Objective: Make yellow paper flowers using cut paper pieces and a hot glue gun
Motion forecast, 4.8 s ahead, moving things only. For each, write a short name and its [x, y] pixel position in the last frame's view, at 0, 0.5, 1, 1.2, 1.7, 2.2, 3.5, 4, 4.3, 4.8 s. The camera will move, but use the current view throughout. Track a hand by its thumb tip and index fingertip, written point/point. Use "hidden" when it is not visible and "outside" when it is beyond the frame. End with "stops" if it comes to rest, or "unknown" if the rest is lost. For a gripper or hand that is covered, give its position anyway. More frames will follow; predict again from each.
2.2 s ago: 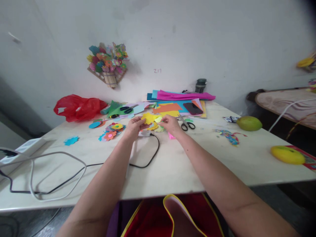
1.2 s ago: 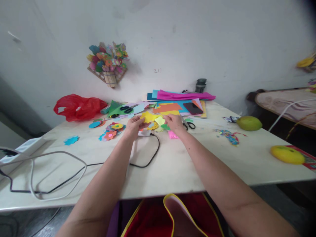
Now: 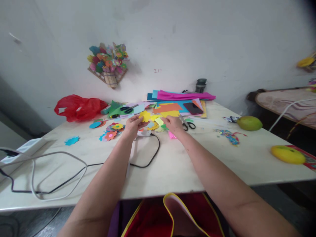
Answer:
yellow paper flower cutout: [146, 117] [145, 117] [145, 117] [145, 117] [145, 117] [145, 117] [143, 117] [140, 115] [137, 114] [125, 111]
left hand: [144, 117]/[144, 117] [144, 117]/[144, 117] [144, 117]/[144, 116] [144, 117]/[144, 116] [145, 117]/[144, 117] [145, 117]/[144, 117] [142, 117]/[140, 118] [138, 116]/[137, 117] [135, 115]/[135, 115] [124, 113]/[124, 113]
right hand: [162, 119]/[164, 123] [163, 118]/[163, 123] [165, 120]/[161, 119] [160, 122]/[160, 123] [164, 121]/[161, 121] [160, 122]/[162, 125] [160, 126]/[158, 127] [159, 125]/[158, 126] [148, 130]/[149, 128] [142, 134]/[140, 130]

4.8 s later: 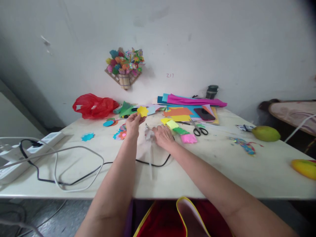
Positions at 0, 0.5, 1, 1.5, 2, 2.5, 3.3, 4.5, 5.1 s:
yellow paper flower cutout: [142, 112] [151, 123] [151, 126] stops
white hot glue gun: [150, 134] [170, 121] [168, 123] stops
left hand: [142, 113]/[140, 113] [151, 123]/[149, 123] [150, 127]/[148, 126] [151, 127]/[150, 126] stops
right hand: [156, 135]/[154, 131] [166, 125]/[167, 124] [163, 129]/[167, 131] [163, 130]/[166, 132] stops

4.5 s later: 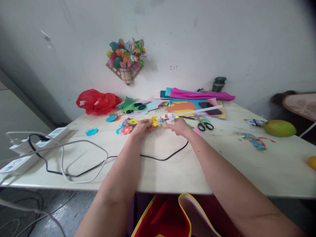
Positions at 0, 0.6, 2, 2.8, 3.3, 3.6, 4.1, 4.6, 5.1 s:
yellow paper flower cutout: [155, 121] [155, 121] [153, 118] [153, 118] [153, 118] [150, 114] [144, 109] [154, 112] [158, 115]
white hot glue gun: [169, 118] [169, 118] [169, 116] [169, 117] [172, 114] [172, 113] [157, 127] [158, 130] [158, 130]
left hand: [154, 123]/[153, 122] [153, 123]/[153, 122] [152, 119]/[152, 119] [153, 119]/[152, 119] [152, 119]/[151, 119] [149, 117]/[148, 116] [141, 113]/[141, 112] [152, 115]/[151, 115] [156, 117]/[156, 117]
right hand: [165, 125]/[169, 127] [164, 126]/[168, 127] [163, 123]/[167, 124] [164, 124]/[168, 126] [164, 120]/[170, 124] [167, 118]/[169, 120] [164, 131]/[159, 123] [174, 121]/[174, 122] [174, 126]/[174, 126]

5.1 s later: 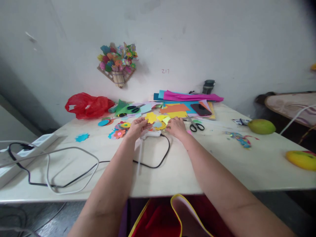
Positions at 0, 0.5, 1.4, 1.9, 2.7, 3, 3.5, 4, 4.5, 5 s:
yellow paper flower cutout: [151, 118] [153, 119] [157, 123] [157, 123] [158, 123] [159, 124] stops
left hand: [148, 121]/[148, 120] [150, 122]/[150, 120] [155, 123]/[155, 123] [155, 123]/[156, 124] [155, 123]/[156, 123] [156, 124]/[158, 122] [158, 125]/[159, 121] [158, 124]/[158, 124] [158, 123]/[156, 124] [158, 124]/[155, 125]
right hand: [166, 128]/[167, 128] [166, 121]/[166, 121] [159, 121]/[157, 120] [159, 121]/[157, 119] [163, 115]/[163, 116] [160, 118]/[161, 124] [158, 123]/[163, 125] stops

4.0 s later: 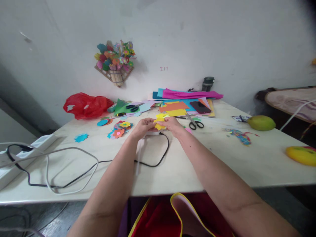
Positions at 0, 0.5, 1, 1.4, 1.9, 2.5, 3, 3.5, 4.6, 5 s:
right hand: [155, 121]/[160, 123] [157, 120]/[163, 123] [157, 120]/[161, 123] [155, 121]/[162, 123] [158, 119]/[162, 123] [157, 120]/[160, 123] [158, 121]/[162, 123] [159, 117]/[160, 122] [160, 116]/[161, 121] [158, 119]/[164, 123]

